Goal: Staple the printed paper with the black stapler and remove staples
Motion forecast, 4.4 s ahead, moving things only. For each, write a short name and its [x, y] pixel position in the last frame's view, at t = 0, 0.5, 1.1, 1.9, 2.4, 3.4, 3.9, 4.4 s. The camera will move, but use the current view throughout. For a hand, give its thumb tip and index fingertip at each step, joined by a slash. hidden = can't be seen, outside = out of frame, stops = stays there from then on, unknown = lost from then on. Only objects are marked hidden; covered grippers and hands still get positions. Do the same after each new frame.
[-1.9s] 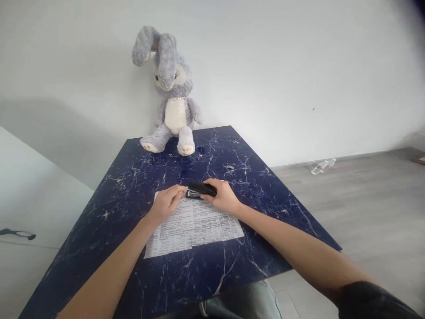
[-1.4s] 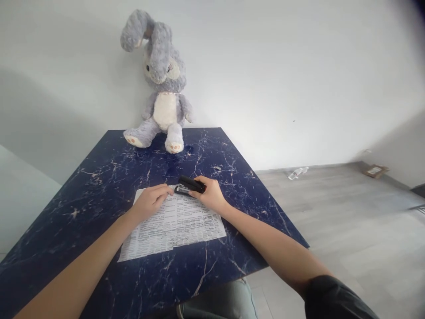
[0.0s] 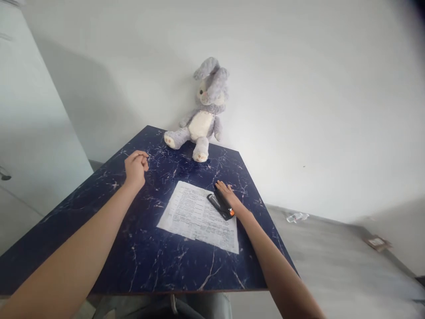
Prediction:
black stapler: [221, 205] [163, 200] [209, 207] [209, 206] [208, 207] [211, 189] [221, 188] [206, 203]
printed paper: [201, 215] [145, 229] [191, 223] [194, 221] stops
left hand: [146, 159]/[146, 158] [103, 152]/[95, 153] [162, 164]/[160, 161] [192, 182]/[195, 184] [187, 174]/[193, 183] [197, 185]/[201, 185] [188, 176]/[190, 176] [203, 197]/[202, 192]
right hand: [220, 194]/[213, 185] [158, 189]/[156, 175] [207, 196]/[205, 183] [220, 212]/[211, 205] [220, 216]/[211, 202] [216, 199]/[205, 195] [223, 191]/[222, 185] [207, 210]/[207, 195]

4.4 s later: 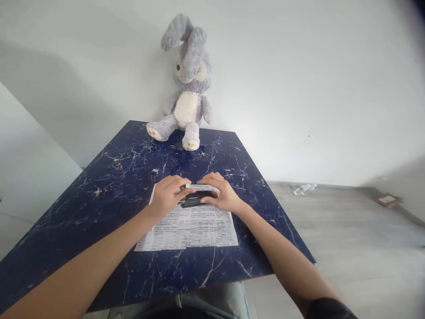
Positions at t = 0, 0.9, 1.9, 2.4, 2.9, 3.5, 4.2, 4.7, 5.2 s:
black stapler: [200, 195] [206, 195] [200, 197] [200, 197] [204, 192] [206, 189] [205, 190] [206, 189] [208, 189]
small strip of staples: [155, 170] hidden hidden [175, 170] [183, 176] [186, 183] [186, 188] hidden hidden
left hand: [193, 190]/[191, 185] [196, 203]/[203, 203] [153, 176]/[160, 171] [173, 172]/[178, 169] [184, 177]/[185, 175] [189, 185]/[191, 185] [191, 192]/[193, 192] [190, 193]/[192, 195] [187, 191]/[189, 190]
right hand: [199, 204]/[197, 186] [202, 202]/[197, 199] [234, 168]/[233, 168] [224, 170]/[221, 172] [202, 197]/[202, 189] [205, 194]/[204, 187] stops

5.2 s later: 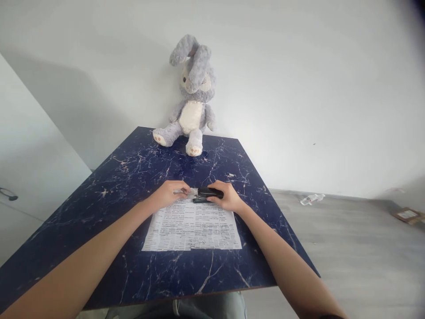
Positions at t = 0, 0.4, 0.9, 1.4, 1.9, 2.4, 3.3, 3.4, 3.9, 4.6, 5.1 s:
black stapler: [209, 194] [202, 193] [217, 199] [232, 200] [160, 197] [177, 200] [205, 200] [205, 201] [203, 201] [201, 190] [199, 188]
printed paper: [193, 219] [193, 219] [210, 218] [224, 217] [148, 222] [167, 223] [198, 219] [197, 221] stops
left hand: [189, 195]/[191, 194] [190, 192]/[190, 192] [180, 178]/[179, 178] [160, 164]/[159, 166] [49, 154]/[56, 167] [99, 154]/[95, 164] [187, 191]/[189, 195] [184, 192]/[186, 195] [179, 172]/[185, 180] [172, 167]/[181, 174] [187, 183]/[189, 178]
right hand: [207, 198]/[207, 191] [201, 198]/[202, 190] [218, 207]/[218, 199] [225, 188]/[221, 176] [159, 185]/[159, 173] [177, 189]/[173, 176] [206, 191]/[197, 182] [204, 191]/[196, 182] [215, 205]/[204, 195] [207, 195]/[193, 185] [207, 190]/[191, 186]

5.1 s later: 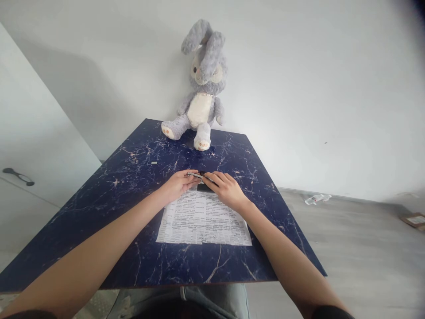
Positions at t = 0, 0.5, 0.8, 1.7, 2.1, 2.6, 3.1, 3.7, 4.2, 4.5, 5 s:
black stapler: [207, 182] [208, 181] [208, 181] [208, 180] [209, 189] stops
small strip of staples: [154, 162] [154, 162] [154, 162] [154, 162] [154, 162] [154, 162] hidden hidden [193, 173] [192, 183] [190, 186]
left hand: [195, 176]/[198, 172] [197, 174]/[196, 170] [196, 173]/[195, 172] [196, 175]/[198, 175] [189, 165]/[187, 157] [206, 192]/[208, 187] [152, 168]/[154, 160] [162, 169]/[168, 168] [192, 175]/[194, 171] [196, 192]/[198, 184] [196, 194]/[193, 191]
right hand: [216, 185]/[200, 179] [220, 189]/[203, 177] [220, 185]/[203, 178] [217, 183]/[204, 178] [212, 195]/[209, 189] [209, 186]/[208, 182] [244, 172]/[240, 171] [240, 172]/[235, 169] [217, 182]/[210, 177] [211, 189]/[207, 183] [210, 190]/[204, 185]

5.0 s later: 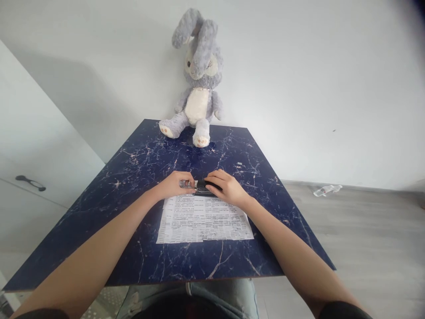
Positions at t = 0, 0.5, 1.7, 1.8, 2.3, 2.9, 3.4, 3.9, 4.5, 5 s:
black stapler: [208, 188] [207, 187] [207, 187] [207, 187] [207, 187] [207, 188] [206, 188] [242, 170] [242, 178] [239, 179]
printed paper: [205, 211] [205, 211] [205, 211] [205, 211] [205, 211] [205, 211] [205, 211] [200, 209] [195, 205] [193, 201]
left hand: [196, 192]/[193, 189] [191, 191]/[193, 186] [195, 190]/[196, 183] [195, 191]/[195, 182] [195, 191]/[196, 181] [188, 188]/[189, 182] [196, 185]/[198, 183] [193, 180]/[195, 183] [189, 178]/[193, 176] [213, 206]/[218, 193]
right hand: [209, 187]/[203, 182] [209, 187]/[203, 182] [210, 187]/[203, 183] [210, 187]/[203, 183] [210, 187]/[203, 183] [208, 192]/[206, 186] [204, 193]/[206, 189] [241, 168]/[244, 170] [241, 181]/[242, 179] [237, 182]/[236, 180]

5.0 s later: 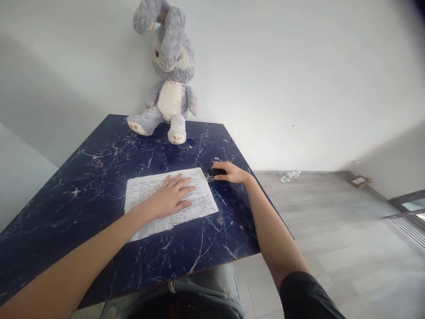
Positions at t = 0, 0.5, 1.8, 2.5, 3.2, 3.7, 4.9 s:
black stapler: [216, 175] [210, 175] [204, 175] [206, 174] [203, 169] [189, 188] [182, 174]
left hand: [191, 203]/[196, 190] [191, 205]/[198, 192] [192, 209]/[199, 193] [191, 208]/[196, 193] [187, 197]/[191, 182] [171, 168]/[178, 172] [166, 167]/[171, 170]
right hand: [213, 178]/[212, 176] [207, 178]/[207, 176] [198, 172]/[203, 178] [202, 171]/[205, 176] [200, 173]/[202, 168] [198, 196]/[183, 182] [193, 178]/[176, 174]

